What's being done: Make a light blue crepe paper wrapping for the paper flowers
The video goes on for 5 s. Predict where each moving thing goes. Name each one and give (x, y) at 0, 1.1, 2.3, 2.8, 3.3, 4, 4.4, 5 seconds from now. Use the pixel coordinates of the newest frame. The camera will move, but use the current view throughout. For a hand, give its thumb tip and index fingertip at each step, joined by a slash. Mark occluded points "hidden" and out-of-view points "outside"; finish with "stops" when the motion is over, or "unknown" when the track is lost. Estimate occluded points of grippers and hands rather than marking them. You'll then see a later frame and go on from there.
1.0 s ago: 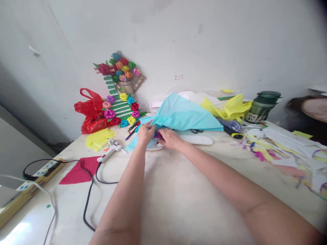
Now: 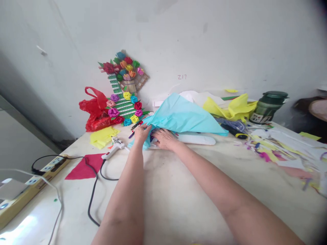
bunch of multicolored paper scraps: (162, 136) (162, 133) (160, 135) (159, 137) (158, 139) (157, 139) (157, 139) (159, 135)
right hand: (154, 142)/(151, 136) (161, 115)/(160, 114) (161, 126)/(162, 127) (153, 129)/(158, 124) (151, 133)/(155, 130) (154, 129)/(155, 129) (154, 128)/(154, 128) (148, 137)/(148, 134)

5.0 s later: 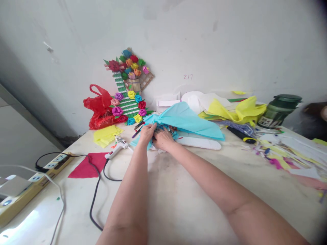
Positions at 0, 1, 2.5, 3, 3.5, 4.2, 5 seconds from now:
left hand: (158, 124)/(154, 131) (168, 129)/(166, 135) (170, 132)/(168, 134) (171, 132)/(169, 134) (167, 127)/(164, 134) (163, 125)/(161, 131) (168, 130)/(168, 136)
right hand: (153, 137)/(152, 134) (156, 142)/(152, 136) (159, 142)/(154, 136) unknown

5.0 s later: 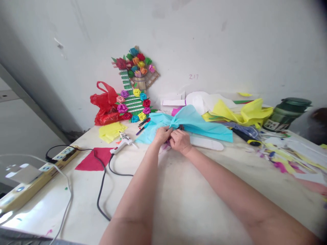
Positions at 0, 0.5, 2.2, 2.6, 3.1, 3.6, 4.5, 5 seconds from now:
bunch of multicolored paper scraps: (169, 140) (173, 140) (174, 135) (172, 136) stops
left hand: (172, 128)/(171, 134) (172, 136)/(175, 131) (169, 128)/(169, 128) (170, 128)/(171, 127) (173, 131)/(175, 130) stops
right hand: (171, 138)/(170, 137) (177, 137)/(169, 129) (185, 129)/(184, 127) (177, 129)/(174, 129) (174, 131)/(170, 130) (177, 127)/(178, 127) (176, 132)/(171, 130) unknown

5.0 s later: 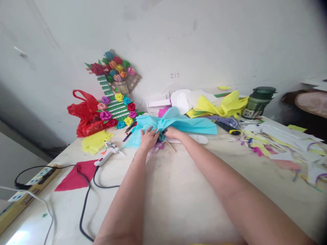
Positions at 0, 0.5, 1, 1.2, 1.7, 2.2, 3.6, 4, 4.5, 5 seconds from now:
left hand: (159, 132)/(160, 130) (158, 131)/(160, 133) (157, 129)/(159, 129) (160, 132)/(160, 129) (161, 136)/(160, 131) (161, 137)/(161, 131) (158, 141)/(160, 131) stops

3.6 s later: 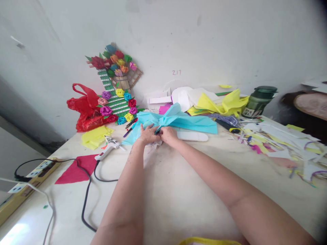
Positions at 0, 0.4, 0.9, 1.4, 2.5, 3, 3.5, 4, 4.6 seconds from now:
left hand: (158, 137)/(161, 128) (158, 138)/(161, 128) (159, 139)/(161, 127) (159, 138)/(162, 127) (154, 136)/(162, 127) (154, 136)/(159, 140) (154, 137)/(160, 140) (153, 135)/(162, 131) (155, 136)/(162, 135)
right hand: (160, 134)/(160, 135) (160, 138)/(161, 137) (159, 138)/(157, 138) (163, 141)/(160, 141) (160, 150)/(153, 146) (161, 146)/(155, 145) (161, 145)/(157, 145) (151, 152)/(145, 148) (154, 150)/(150, 149)

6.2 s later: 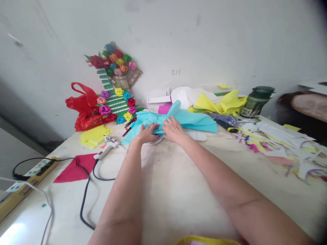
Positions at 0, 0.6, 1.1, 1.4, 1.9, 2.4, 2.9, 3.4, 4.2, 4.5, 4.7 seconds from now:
light blue crepe paper sheet: (171, 122) (171, 123) (171, 123) (171, 123) (171, 129) (172, 131) (172, 133) (173, 133) stops
left hand: (156, 136)/(159, 125) (152, 129)/(159, 126) (152, 129)/(159, 125) (152, 129)/(159, 125) (160, 133)/(160, 126) (162, 139)/(162, 126) unknown
right hand: (166, 131)/(163, 130) (166, 134)/(165, 132) (170, 127)/(169, 130) (173, 126)/(172, 131) (169, 132)/(175, 132) (168, 134)/(164, 127) (170, 129)/(170, 125) (162, 120)/(163, 119) (164, 121)/(165, 121) (164, 119)/(162, 118) (150, 121)/(148, 120)

